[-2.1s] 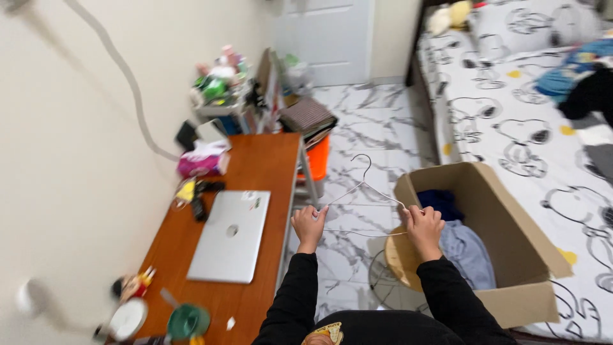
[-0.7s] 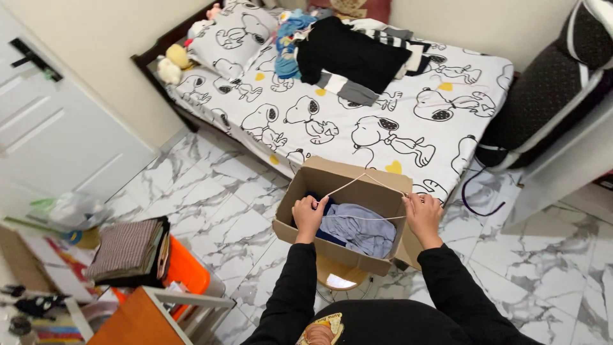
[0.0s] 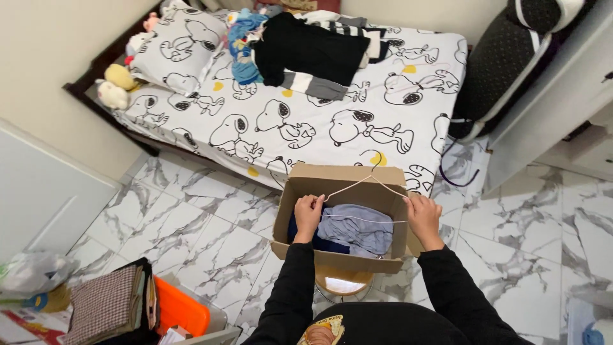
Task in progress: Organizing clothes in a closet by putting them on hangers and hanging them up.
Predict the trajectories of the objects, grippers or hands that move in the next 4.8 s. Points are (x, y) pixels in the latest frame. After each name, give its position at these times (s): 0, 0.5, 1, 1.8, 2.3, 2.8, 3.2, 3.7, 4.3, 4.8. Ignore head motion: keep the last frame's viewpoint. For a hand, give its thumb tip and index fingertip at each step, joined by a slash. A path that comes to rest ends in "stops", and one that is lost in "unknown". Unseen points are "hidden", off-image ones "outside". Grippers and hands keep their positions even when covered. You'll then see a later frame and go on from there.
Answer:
pale pink wire hanger: (370, 196) (386, 187) (399, 186) (398, 185) (396, 182) (390, 177) (384, 151) (359, 141) (357, 135) (360, 122)
light blue button shirt: (356, 230) (356, 230) (356, 230) (340, 226) (346, 226) (352, 218) (352, 208) (357, 202) (365, 211) (363, 198)
left hand: (325, 195)/(318, 203) (335, 191)/(322, 180) (357, 216)/(337, 197) (334, 227)/(330, 219) (337, 225)/(336, 218) (336, 203)/(331, 199) (338, 180)/(334, 180) (348, 167)/(342, 169) (368, 184)/(362, 170) (344, 196)/(337, 179)
right hand: (405, 199)/(409, 200) (427, 192)/(431, 197) (439, 191)/(441, 196) (437, 188)/(438, 196) (437, 187)/(437, 193) (435, 188)/(436, 193) (423, 186)/(422, 178) (366, 200)/(377, 178) (369, 184)/(369, 173) (379, 168)/(379, 161)

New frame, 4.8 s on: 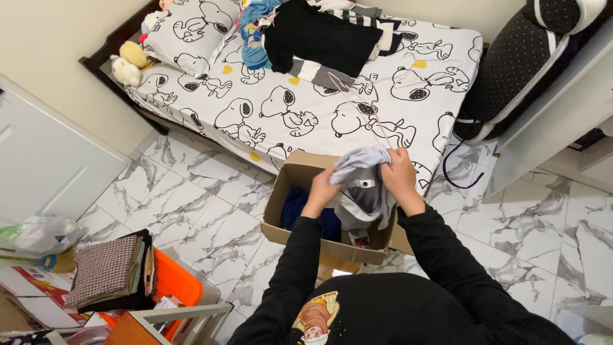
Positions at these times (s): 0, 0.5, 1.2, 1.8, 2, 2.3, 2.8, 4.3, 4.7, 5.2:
pale pink wire hanger: (365, 110) (366, 112) (353, 117) (361, 119) (359, 123) (385, 166) (377, 171) (393, 188) (393, 180) (382, 166)
light blue button shirt: (362, 187) (351, 187) (359, 190) (350, 184) (352, 186) (344, 189) (344, 192) (356, 196) stops
left hand: (345, 184)/(339, 168) (324, 156)/(324, 145) (341, 171)/(346, 161) (306, 156)/(304, 153) (306, 153)/(307, 151) (310, 153)/(310, 154) (317, 152)/(315, 152) (360, 159)/(357, 151) (380, 162)/(379, 155) (361, 136)/(353, 151)
right hand: (381, 158)/(381, 151) (372, 166)/(379, 151) (372, 165)/(373, 158) (381, 167)/(384, 160) (378, 169)/(389, 160) (385, 164)/(398, 154) (384, 164)/(380, 169) (370, 167)/(376, 176) (384, 151)/(386, 157) (356, 199)/(367, 193)

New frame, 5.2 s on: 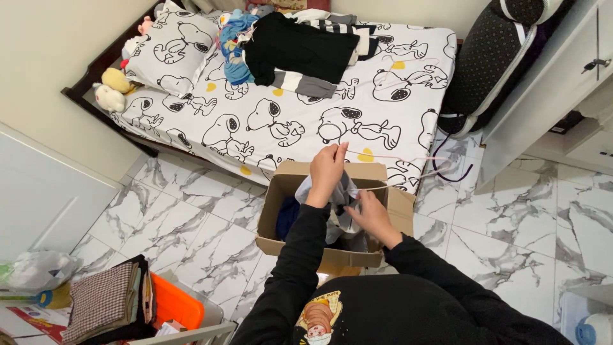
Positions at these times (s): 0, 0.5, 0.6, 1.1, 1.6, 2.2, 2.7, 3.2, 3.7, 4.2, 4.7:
pale pink wire hanger: (369, 171) (354, 167) (350, 168) (334, 171) (335, 172) (336, 175) (347, 172) (361, 161) (360, 164) (354, 162) (345, 169)
light blue button shirt: (342, 206) (346, 206) (349, 202) (353, 202) (342, 201) (344, 200) (347, 201) (348, 195) (337, 196) (339, 197) (346, 200)
left hand: (345, 143)/(339, 158) (335, 144)/(328, 160) (330, 146)/(324, 161) (315, 153)/(312, 160) (326, 160)/(321, 163) (334, 155)/(329, 159) (342, 164)/(337, 156) (294, 186)/(293, 173) (271, 181)/(273, 179) (282, 169)/(282, 166) (323, 171)/(316, 174)
right hand: (347, 205)/(357, 198) (372, 174)/(372, 175) (376, 169)/(379, 173) (387, 164)/(390, 165) (381, 162)/(386, 158) (345, 187)/(344, 184) (342, 156)/(343, 155) (360, 140)/(361, 143) (359, 145)/(362, 149) (350, 144)/(352, 150) (340, 152)/(344, 156)

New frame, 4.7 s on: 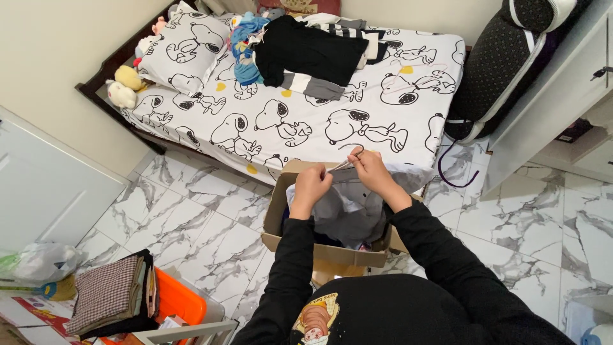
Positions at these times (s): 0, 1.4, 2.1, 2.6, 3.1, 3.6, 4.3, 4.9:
pale pink wire hanger: (352, 172) (337, 155) (411, 116) (488, 131) (582, 168) outside outside outside
light blue button shirt: (352, 203) (345, 196) (376, 162) (429, 176) (487, 205) (555, 222) outside outside
left hand: (330, 174)/(323, 177) (336, 142)/(331, 143) (327, 163)/(296, 141) (371, 169)/(362, 153) (418, 174)/(419, 162) (471, 176)/(474, 161) (519, 177)/(515, 163) (597, 116)/(598, 99)
right hand: (348, 155)/(352, 160) (389, 163)/(401, 163) (467, 153)/(473, 157) (541, 190)/(544, 195) outside outside outside outside

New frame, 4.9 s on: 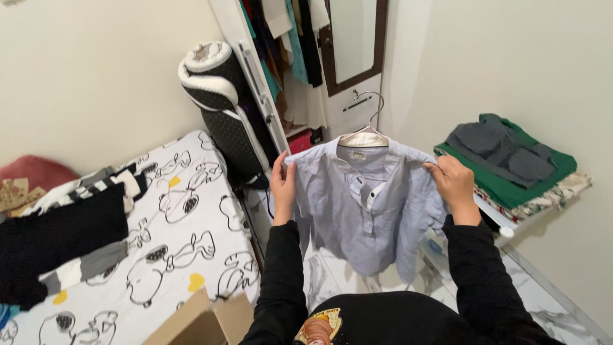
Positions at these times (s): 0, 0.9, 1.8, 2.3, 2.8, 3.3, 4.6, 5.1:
pale pink wire hanger: (364, 144) (354, 68) (341, 27) (327, 1) outside outside outside outside
light blue button shirt: (362, 203) (360, 120) (349, 76) (339, 52) (329, 29) (325, 3) outside outside
left hand: (292, 162)/(285, 151) (312, 96)/(304, 98) (308, 57)/(299, 56) (300, 33)/(290, 32) (290, 9)/(280, 8) outside outside outside
right hand: (423, 163)/(438, 167) (402, 87)/(411, 85) (382, 45)/(394, 49) (368, 18)/(380, 22) outside outside outside outside

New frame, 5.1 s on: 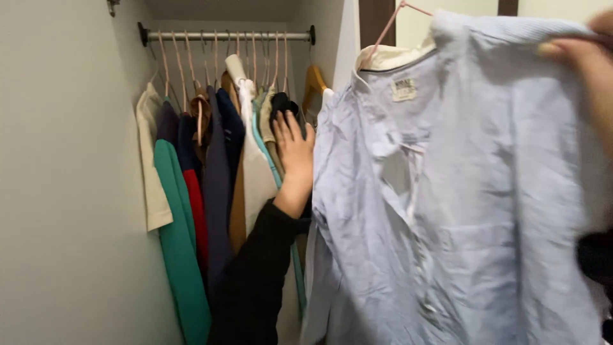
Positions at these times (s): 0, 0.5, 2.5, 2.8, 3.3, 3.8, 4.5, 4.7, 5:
pale pink wire hanger: (402, 53) (336, 32) (312, 67) (315, 74) (320, 80) stops
light blue button shirt: (445, 192) (379, 180) (351, 211) (348, 217) (333, 215) (334, 206) (343, 206) stops
left hand: (309, 138)/(306, 122) (305, 112)/(331, 96) (330, 147)/(328, 120) (322, 145)/(319, 116) (300, 185)/(312, 155) (324, 203)/(311, 175) (325, 114)/(311, 103) (316, 111)/(309, 109) (314, 107)/(311, 107)
right hand: (562, 59)/(561, 64) (398, 8)/(398, 8) (322, 95)/(328, 92) (323, 121)/(335, 82) (330, 203)/(342, 169) (322, 224)/(339, 209) (333, 113)/(337, 100) (330, 112)/(335, 110) (334, 105)/(336, 112)

